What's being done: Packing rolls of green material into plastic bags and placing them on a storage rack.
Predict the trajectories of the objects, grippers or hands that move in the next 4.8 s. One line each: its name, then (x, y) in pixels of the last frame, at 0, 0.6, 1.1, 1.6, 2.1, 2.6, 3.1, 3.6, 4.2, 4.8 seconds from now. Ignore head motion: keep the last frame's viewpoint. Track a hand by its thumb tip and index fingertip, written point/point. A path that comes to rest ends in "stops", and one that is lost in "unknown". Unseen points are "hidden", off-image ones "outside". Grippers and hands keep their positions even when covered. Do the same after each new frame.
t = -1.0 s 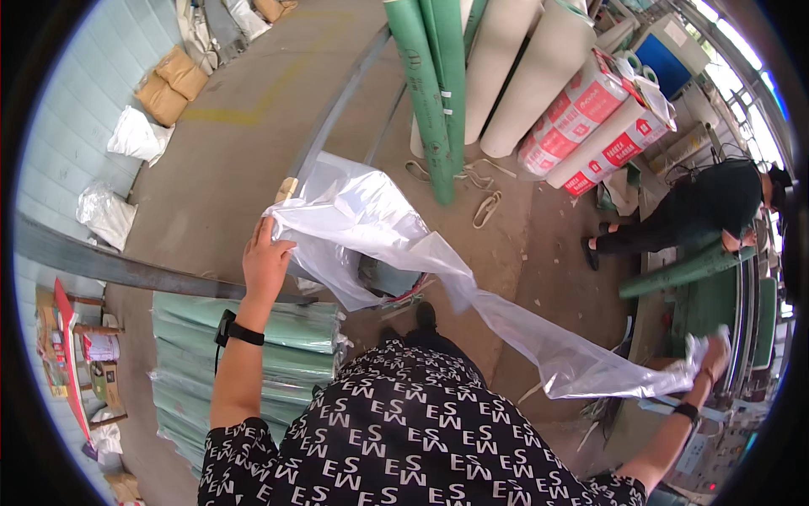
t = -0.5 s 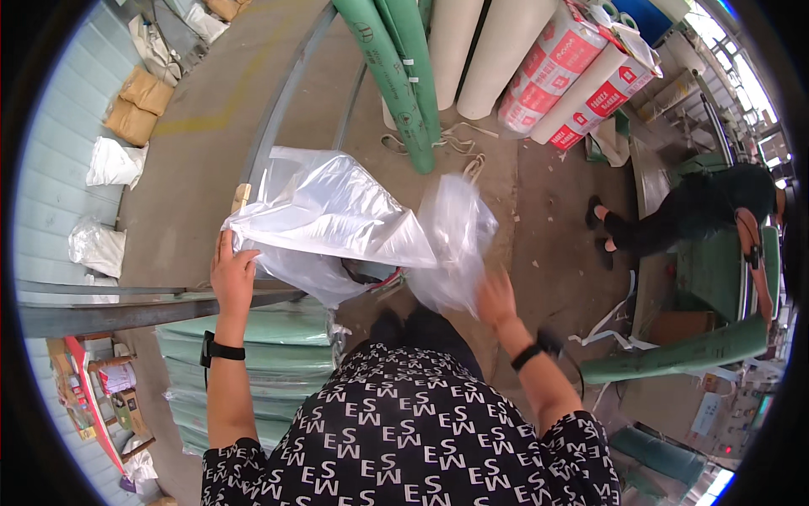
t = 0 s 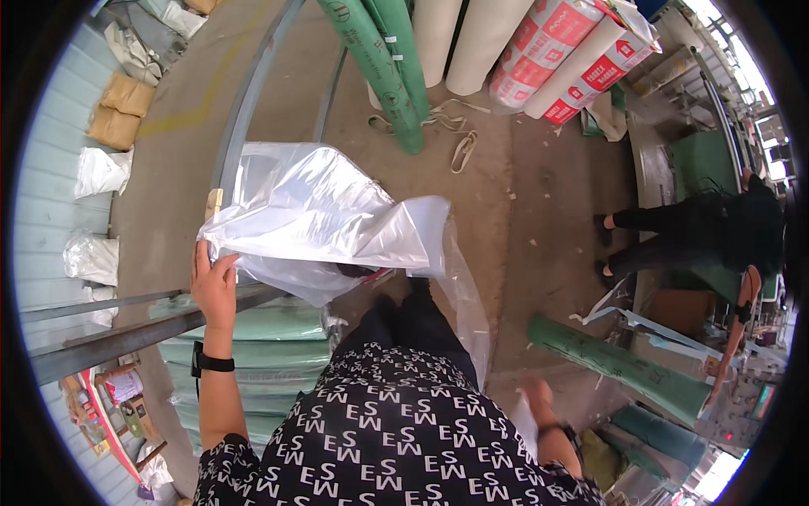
clear plastic bag: (458, 285) (418, 216) (201, 44) (417, 145) (433, 252) (469, 213) (531, 195) (554, 169) (533, 250) (701, 275)
green material roll: (375, 73) (375, 73) (375, 73) (375, 73) (375, 73) (375, 73) (375, 73) (375, 73) (361, 54) (597, 205)
left hand: (238, 275)/(240, 264) (242, 271)/(241, 263) (252, 269)/(249, 265) (289, 274)/(287, 267) (375, 249)/(361, 231) (518, 230)/(514, 228) (496, 139)/(496, 146) (412, 4)/(411, 6) (305, 15)/(285, 7) (605, 284)/(612, 256)
right hand: (538, 387)/(536, 385) (472, 180)/(466, 184) (108, 175)/(111, 160) (520, 223)/(512, 233) (520, 253)/(510, 242) (540, 230)/(538, 210) (564, 220)/(561, 212) (609, 203)/(591, 186) (590, 294)/(576, 290) (735, 302)/(736, 293)

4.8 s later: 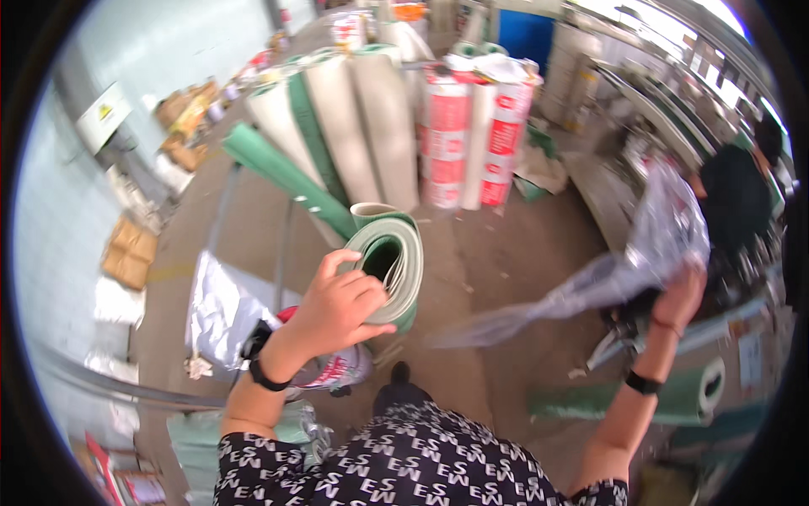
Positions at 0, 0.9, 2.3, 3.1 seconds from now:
clear plastic bag: (622, 272) (538, 375) (471, 259) (530, 466)
green material roll: (384, 272) (524, 405) (473, 289) (554, 485)
left hand: (390, 330)/(374, 306) (476, 411)/(475, 408) (470, 349)/(467, 357) (529, 478)/(540, 463)
right hand: (680, 269)/(679, 259) (575, 403)/(566, 398) (492, 355)/(492, 357) (585, 454)/(577, 447)

